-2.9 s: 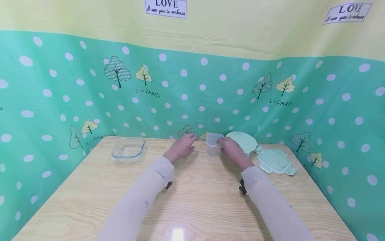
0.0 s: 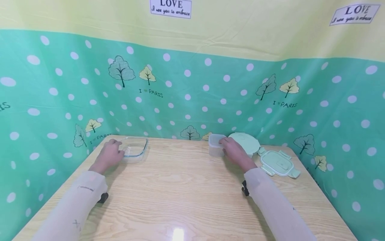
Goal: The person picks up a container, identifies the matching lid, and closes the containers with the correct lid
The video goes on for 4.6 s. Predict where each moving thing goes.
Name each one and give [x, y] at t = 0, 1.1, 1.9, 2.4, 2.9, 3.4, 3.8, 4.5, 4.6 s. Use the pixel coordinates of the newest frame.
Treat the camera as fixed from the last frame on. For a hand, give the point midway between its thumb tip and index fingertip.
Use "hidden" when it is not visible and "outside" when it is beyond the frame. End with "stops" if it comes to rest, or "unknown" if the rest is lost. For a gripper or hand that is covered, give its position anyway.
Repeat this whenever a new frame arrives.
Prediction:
square clear glass container: [132, 150] [139, 151] [147, 153] [153, 154] [159, 157] [167, 160] [173, 161] [183, 165] [184, 166]
left hand: [117, 147] [124, 148] [132, 150] [137, 151] [143, 153] [152, 155] [157, 158] [167, 161] [168, 162]

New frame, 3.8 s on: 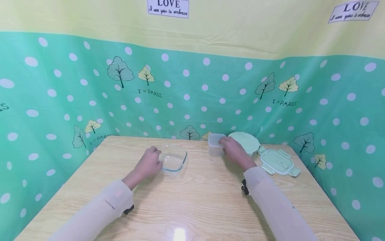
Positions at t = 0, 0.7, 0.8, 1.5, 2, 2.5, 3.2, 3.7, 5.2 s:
square clear glass container: [172, 161] [182, 165] [184, 166] [192, 166] [191, 166] [193, 166] [201, 169] [208, 171] [218, 174]
left hand: [157, 158] [167, 161] [168, 162] [176, 172] [175, 161] [176, 161] [184, 164] [191, 168] [201, 170]
right hand: [220, 147] [220, 146] [220, 146] [220, 146] [220, 146] [220, 146] [220, 147] [220, 147] [241, 147]

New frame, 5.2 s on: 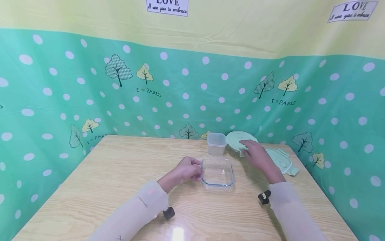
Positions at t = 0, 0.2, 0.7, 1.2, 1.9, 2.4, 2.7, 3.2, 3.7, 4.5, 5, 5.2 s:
square mint green lid with four flaps: [277, 160] [277, 160] [277, 160] [277, 160] [274, 160] [275, 161] [275, 159] [279, 155] [285, 143] [261, 133] [245, 135] [240, 135]
right hand: [240, 147] [250, 147] [272, 153] [292, 161] [292, 168] [293, 170] [296, 164] [295, 154] [301, 141] [279, 131] [262, 131] [257, 132]

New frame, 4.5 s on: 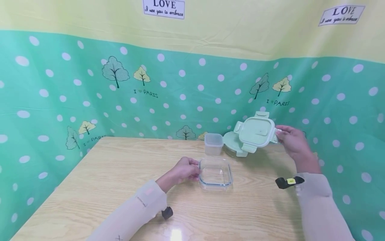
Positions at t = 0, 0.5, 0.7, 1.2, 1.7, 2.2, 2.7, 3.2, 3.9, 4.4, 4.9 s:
square mint green lid with four flaps: [257, 132] [241, 134] [236, 134] [224, 137] [216, 139] [212, 141] stops
left hand: [199, 170] [199, 170] [198, 168] [192, 152] [194, 139] [191, 137] [190, 136] [189, 136] [189, 138] stops
right hand: [274, 130] [258, 131] [253, 131] [240, 134] [231, 135] [228, 136] [229, 135] [230, 136] [231, 138] stops

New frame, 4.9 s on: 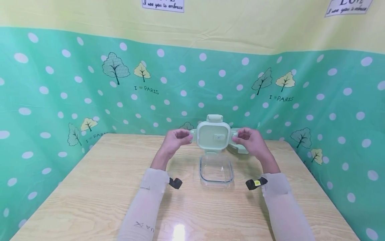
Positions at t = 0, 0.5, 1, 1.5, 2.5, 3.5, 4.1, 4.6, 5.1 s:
square mint green lid with four flaps: [213, 135] [214, 137] [213, 138] [214, 141] [212, 149] [215, 163] [216, 166] stops
left hand: [190, 137] [190, 139] [190, 141] [189, 142] [189, 150] [190, 164] [191, 168] stops
right hand: [233, 138] [235, 141] [234, 145] [234, 146] [233, 155] [237, 167] [239, 170] stops

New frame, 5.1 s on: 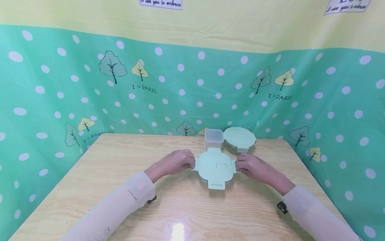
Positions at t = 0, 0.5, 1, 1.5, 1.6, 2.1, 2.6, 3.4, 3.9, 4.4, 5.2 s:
left hand: [190, 170] [190, 171] [191, 172] [192, 174] [193, 173] [196, 170] stops
right hand: [238, 172] [239, 172] [239, 172] [235, 172] [234, 171] [231, 171] [230, 171] stops

